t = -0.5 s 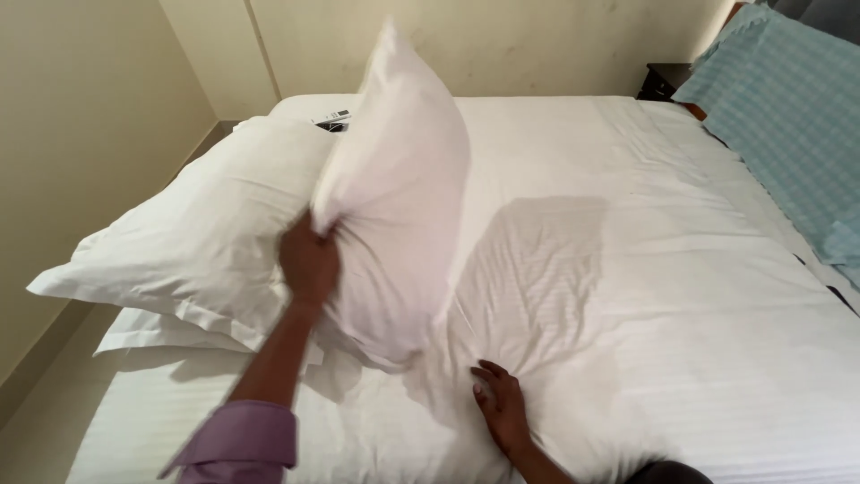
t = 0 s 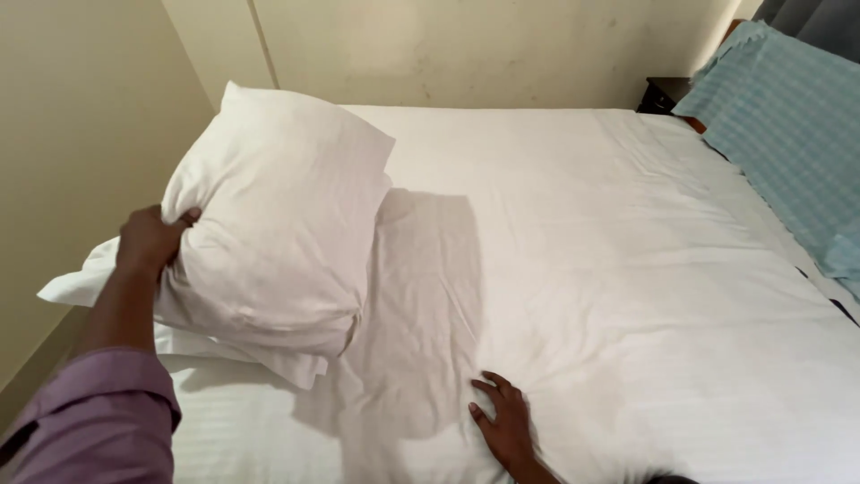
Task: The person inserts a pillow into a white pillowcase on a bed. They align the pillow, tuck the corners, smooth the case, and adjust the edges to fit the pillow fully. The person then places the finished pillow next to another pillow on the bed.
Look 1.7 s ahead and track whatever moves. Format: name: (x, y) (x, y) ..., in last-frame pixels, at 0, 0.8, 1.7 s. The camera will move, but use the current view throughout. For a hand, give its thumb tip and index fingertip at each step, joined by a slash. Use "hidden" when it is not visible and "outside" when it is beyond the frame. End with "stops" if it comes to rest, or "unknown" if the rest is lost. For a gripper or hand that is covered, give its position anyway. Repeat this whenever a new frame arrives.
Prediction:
white pillow: (275, 218) (325, 250) (366, 266)
left hand: (198, 208)/(173, 222) (272, 237)/(242, 241) (347, 262)/(356, 237)

